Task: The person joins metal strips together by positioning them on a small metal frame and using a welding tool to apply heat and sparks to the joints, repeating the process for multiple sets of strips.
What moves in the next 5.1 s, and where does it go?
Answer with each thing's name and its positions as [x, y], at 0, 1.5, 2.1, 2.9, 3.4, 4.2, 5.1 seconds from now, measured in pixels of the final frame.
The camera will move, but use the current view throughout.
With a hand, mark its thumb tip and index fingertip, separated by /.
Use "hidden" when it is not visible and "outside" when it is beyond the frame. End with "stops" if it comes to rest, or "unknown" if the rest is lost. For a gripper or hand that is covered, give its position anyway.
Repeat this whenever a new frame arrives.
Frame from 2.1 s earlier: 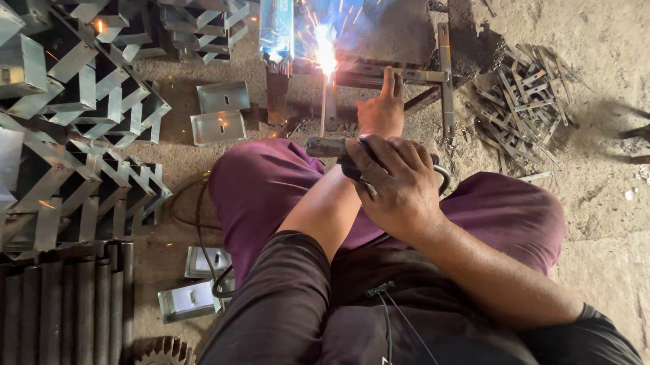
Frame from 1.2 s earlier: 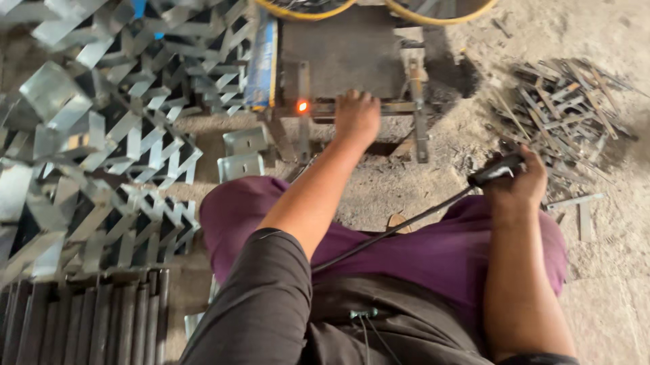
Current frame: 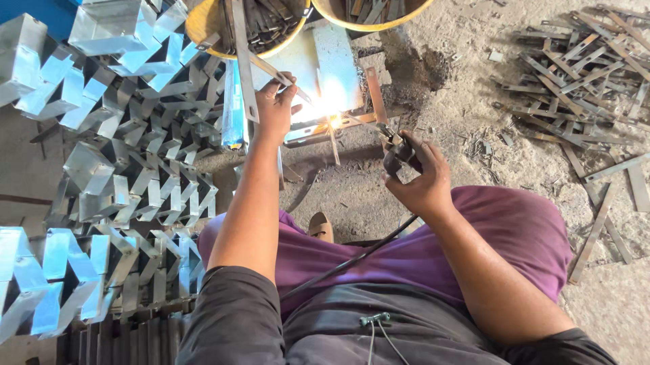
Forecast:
black welding electrode holder: [398, 149] [398, 149] [397, 149] [444, 138] [405, 161] [395, 157] [393, 159]
H-shaped welded strip assembly: [278, 76] [282, 74] [282, 74] [286, 98] [269, 107] [283, 92] [287, 92]
left hand: [294, 88]/[293, 78] [293, 84]/[291, 77] [295, 82]/[293, 75] [281, 103]/[290, 93] [291, 114]/[287, 119] [307, 111]/[300, 107] [306, 107]/[304, 104]
right hand: [383, 172]/[405, 129] [386, 177]/[398, 134] [387, 179]/[399, 135] [417, 157]/[456, 125] [387, 185]/[412, 145] [381, 184]/[401, 146] [381, 186]/[398, 147]

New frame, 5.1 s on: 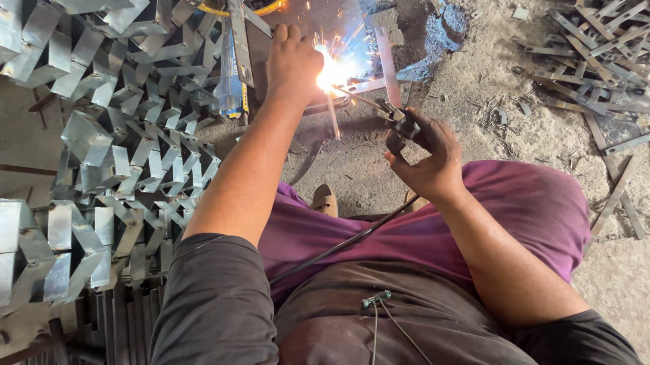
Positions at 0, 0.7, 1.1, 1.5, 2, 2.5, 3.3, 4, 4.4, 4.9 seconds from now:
black welding electrode holder: [403, 124] [405, 122] [404, 123] [460, 110] [589, 202] [554, 258] hidden hidden hidden hidden
H-shaped welded strip assembly: [286, 48] [287, 43] [285, 43] [285, 46] [284, 93] outside hidden hidden hidden hidden
left hand: [309, 65]/[307, 62] [305, 61]/[305, 59] [306, 72]/[304, 62] [315, 51]/[314, 44] [299, 111]/[310, 95] [514, 10]/outside [418, 155]/[423, 138] [421, 157]/[428, 135] [419, 150]/[427, 126] [416, 148]/[424, 125]
right hand: [389, 154]/[410, 109] [392, 154]/[412, 109] [390, 154]/[410, 108] [433, 125]/[471, 89] [632, 201]/[608, 198] [572, 240]/[557, 250] [493, 64]/[503, 57] outside outside outside

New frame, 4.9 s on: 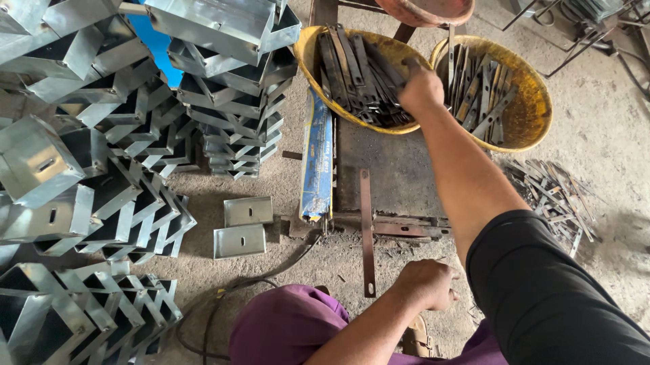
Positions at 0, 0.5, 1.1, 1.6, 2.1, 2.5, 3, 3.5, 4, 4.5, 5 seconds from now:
gray flat metal strip: hidden [436, 168] [395, 195] [351, 210] [358, 214] [357, 215] [358, 215] [355, 215] [353, 221] [346, 206] [346, 206]
rusty flat metal strip: hidden hidden [564, 236] [486, 248] [477, 248] [469, 246] [469, 247] [473, 247] [483, 225] [456, 228] [453, 225]
left hand: [458, 300]/[456, 277] [438, 230]/[440, 227] [401, 235]/[388, 213] [364, 235]/[346, 209] [372, 241]/[355, 211] [370, 240]/[356, 211] [372, 240]/[357, 209] [369, 242]/[351, 211] [364, 227]/[337, 205] [356, 224]/[333, 205] [351, 222]/[331, 204]
right hand: [400, 87]/[406, 60] [470, 229]/[482, 227] [547, 295]/[538, 260] [484, 286]/[478, 265] [478, 286]/[472, 267] [470, 287]/[465, 269] [475, 286]/[470, 265] [479, 282]/[475, 265] [492, 262]/[492, 248] [464, 252]/[468, 238] [461, 251]/[463, 239]

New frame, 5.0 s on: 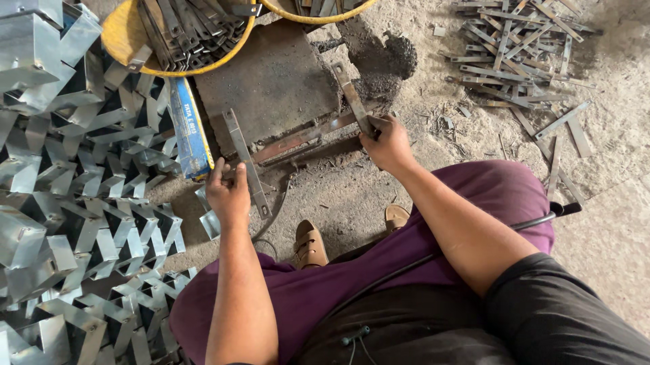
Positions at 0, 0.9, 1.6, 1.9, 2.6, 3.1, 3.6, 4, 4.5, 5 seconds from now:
rusty flat metal strip: [360, 112] [355, 109] [359, 111] [362, 109] [374, 116] [368, 118] stops
gray metal strip with holes: hidden hidden hidden outside outside outside [335, 121] [348, 198] [333, 230] [345, 200]
left hand: [241, 166]/[223, 160] [238, 167]/[219, 161] [221, 165]/[206, 158] [238, 144]/[221, 134] [356, 20]/[344, 16] [347, 22]/[341, 15] [305, 136]/[307, 137] [328, 218]/[322, 198] [325, 239]/[313, 235] [340, 210]/[339, 196]
right hand: [363, 136]/[367, 122] [360, 136]/[364, 120] [367, 167]/[390, 164] [380, 163]/[391, 164] [385, 148]/[391, 139] [393, 134]/[389, 126] [396, 137]/[406, 99] [364, 192]/[372, 191] [349, 226]/[355, 217] [354, 198]/[361, 191]

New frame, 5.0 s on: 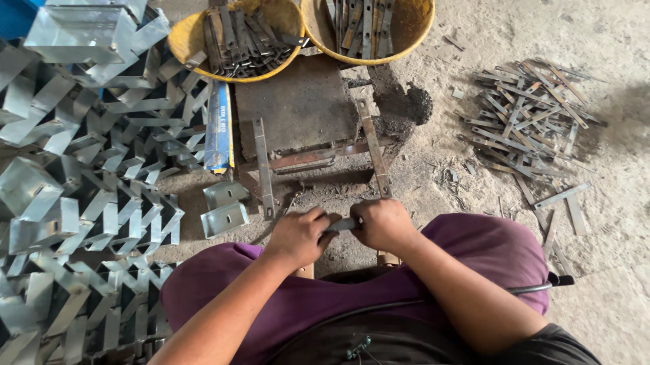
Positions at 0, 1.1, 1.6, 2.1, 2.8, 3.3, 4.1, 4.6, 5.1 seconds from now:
black welding electrode holder: hidden hidden hidden hidden hidden hidden hidden [577, 165] [449, 188]
gray metal strip with holes: [341, 225] [325, 155] [324, 154] [322, 160] [315, 164] [315, 162] [312, 151] stops
left hand: [333, 234]/[335, 220] [317, 165]/[315, 152] [317, 165]/[317, 152] [287, 173]/[290, 143] [275, 174]/[286, 142] [280, 176]/[285, 141] [320, 183]/[324, 154] [323, 187]/[320, 151] [321, 185]/[316, 150]
right hand: [349, 225]/[357, 220] [408, 161]/[416, 147] [406, 162]/[414, 147] [395, 163]/[399, 141] [377, 156]/[356, 136] [364, 162]/[355, 125] [566, 253]/[542, 261] [586, 150]/[586, 154] [424, 210]/[454, 182]

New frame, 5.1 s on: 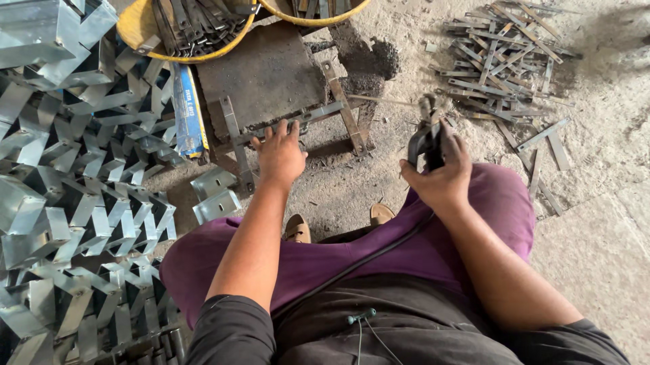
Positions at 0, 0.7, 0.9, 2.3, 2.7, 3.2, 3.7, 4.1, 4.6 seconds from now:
black welding electrode holder: [428, 137] [423, 129] [424, 128] [420, 128] [417, 131] [432, 116] [252, 214] [204, 222] [203, 214]
left hand: [304, 155]/[294, 120] [306, 151]/[295, 117] [305, 149]/[295, 115] [305, 149]/[293, 114] [306, 148]/[294, 114] [309, 153]/[297, 114] [311, 140]/[299, 108] [300, 139]/[292, 107] [302, 138]/[292, 108]
right hand: [406, 163]/[432, 130] [401, 156]/[421, 136] [400, 154]/[423, 132] [398, 156]/[419, 130] [396, 157]/[422, 120] [408, 127]/[426, 103] [266, 228]/[248, 207] [221, 232]/[194, 219] [216, 229]/[195, 213]

